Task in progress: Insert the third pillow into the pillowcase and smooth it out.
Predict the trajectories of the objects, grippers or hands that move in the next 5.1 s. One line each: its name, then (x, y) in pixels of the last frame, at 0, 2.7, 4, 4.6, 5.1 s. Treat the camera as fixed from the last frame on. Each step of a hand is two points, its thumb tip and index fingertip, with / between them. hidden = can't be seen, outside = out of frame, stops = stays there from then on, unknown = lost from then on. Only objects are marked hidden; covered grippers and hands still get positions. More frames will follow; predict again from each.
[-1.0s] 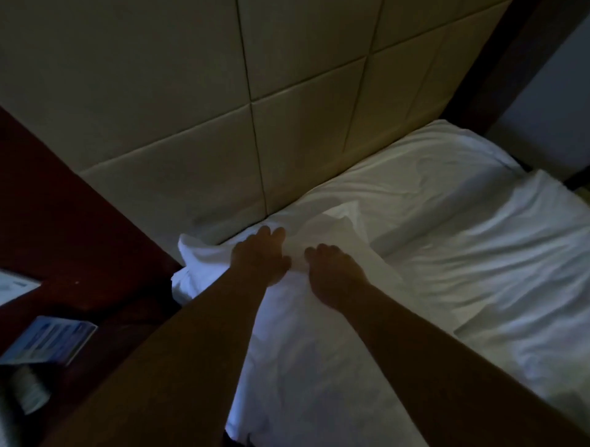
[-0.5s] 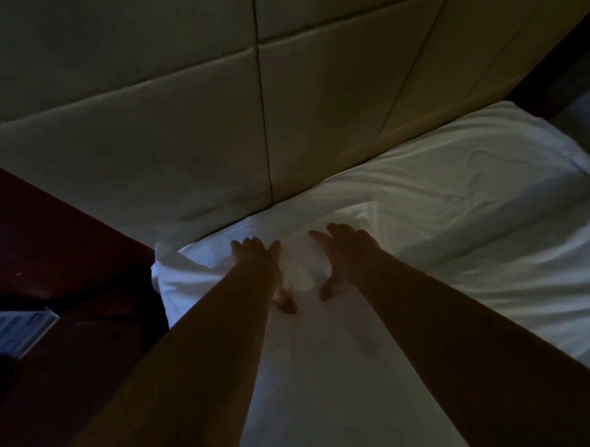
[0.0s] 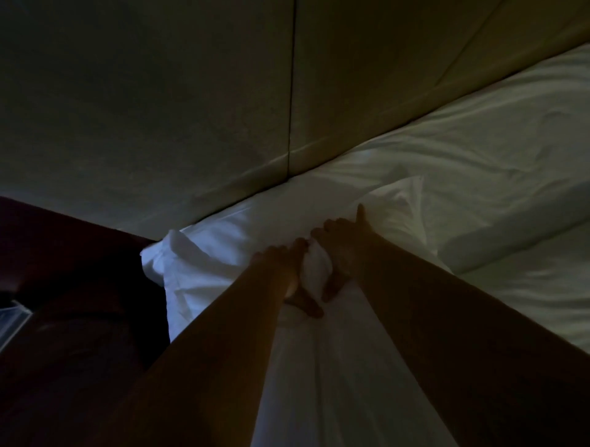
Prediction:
white pillow: (318, 355) outside outside outside outside

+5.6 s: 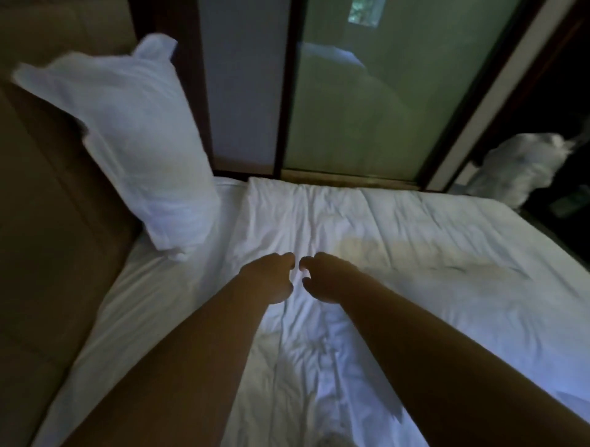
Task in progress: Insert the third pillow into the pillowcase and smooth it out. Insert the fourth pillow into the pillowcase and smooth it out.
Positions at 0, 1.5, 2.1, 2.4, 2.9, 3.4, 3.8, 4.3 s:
white pillow: (489, 332) (475, 322) (442, 339) (361, 372) (334, 353) (334, 353) (334, 353) (340, 338)
left hand: (288, 280)/(293, 261) (409, 317)/(386, 320) (371, 317)/(351, 316) (268, 368)/(247, 368) (305, 338)/(294, 322) (421, 312)/(424, 303) (425, 322)/(423, 327) (420, 343)/(424, 335)
right hand: (308, 276)/(300, 264) (413, 310)/(415, 302) (380, 303)/(381, 303) (283, 346)/(288, 338) (308, 335)/(308, 330) (429, 319)/(428, 316) (422, 331)/(431, 332) (419, 341)/(434, 339)

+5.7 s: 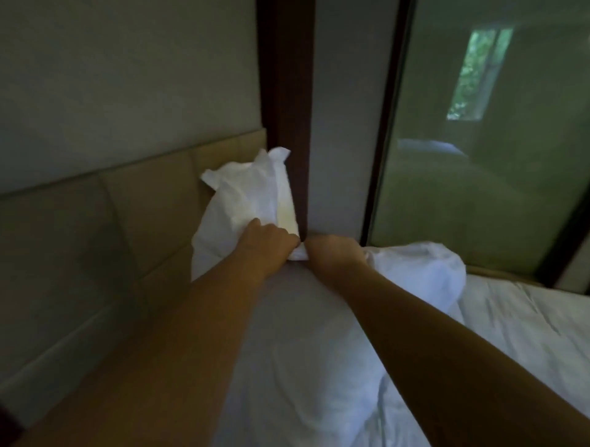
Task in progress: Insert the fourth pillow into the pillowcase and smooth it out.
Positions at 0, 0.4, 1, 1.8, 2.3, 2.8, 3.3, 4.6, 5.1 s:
white pillow: (242, 171) (242, 171) (242, 171) (242, 171) (242, 171) (242, 171) (242, 171) (242, 171) (267, 173)
white pillow: (304, 350) (233, 324) (189, 314) (170, 309) (172, 316) (166, 311) (94, 278) stops
left hand: (292, 243)/(294, 240) (186, 217)/(180, 215) (155, 214)/(144, 215) (128, 194)/(125, 189) (133, 196)/(120, 199) (57, 223)/(44, 228) (111, 294)/(109, 272) (227, 184)/(222, 180) (234, 184)/(225, 184)
right hand: (307, 248)/(308, 246) (197, 217)/(197, 204) (171, 206)/(169, 202) (179, 193)/(170, 171) (135, 205)/(134, 204) (119, 200)/(102, 189) (174, 263)/(159, 256) (238, 187)/(234, 183) (232, 184)/(230, 167)

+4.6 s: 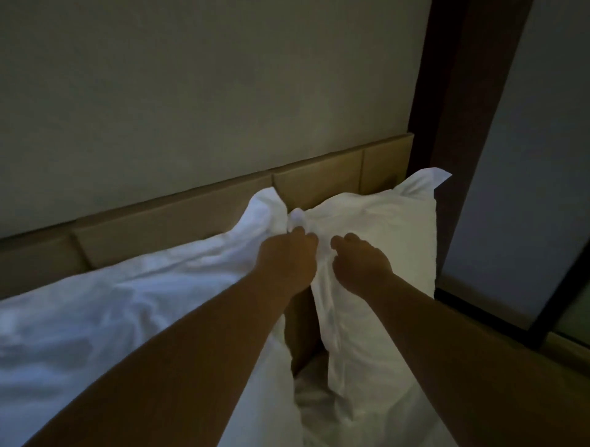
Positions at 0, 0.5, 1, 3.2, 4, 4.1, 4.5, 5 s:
white pillow: (380, 300) (378, 290) (368, 277) (390, 280) stops
white pillow: (138, 336) (138, 336) (138, 336) outside outside outside outside outside
left hand: (313, 247)/(309, 235) (335, 234)/(321, 228) (311, 210)/(306, 204) outside outside outside outside outside
right hand: (336, 251)/(332, 239) (332, 231)/(336, 200) (328, 214)/(328, 208) outside outside outside outside outside

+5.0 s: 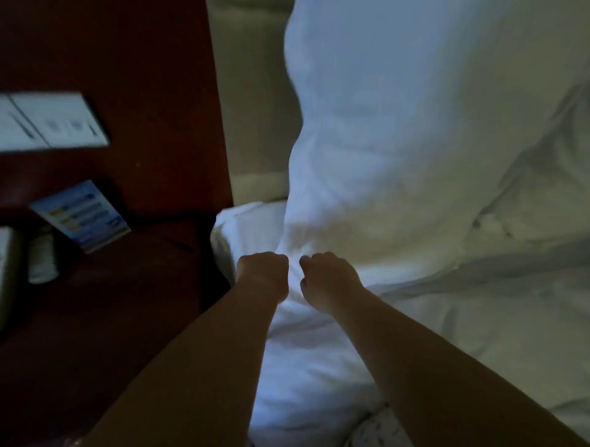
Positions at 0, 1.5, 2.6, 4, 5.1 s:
white pillow: (543, 178) (543, 178) outside outside hidden
white pillow: (415, 129) outside outside stops
left hand: (279, 273)/(281, 265) outside outside outside outside
right hand: (307, 274)/(306, 264) outside outside outside outside

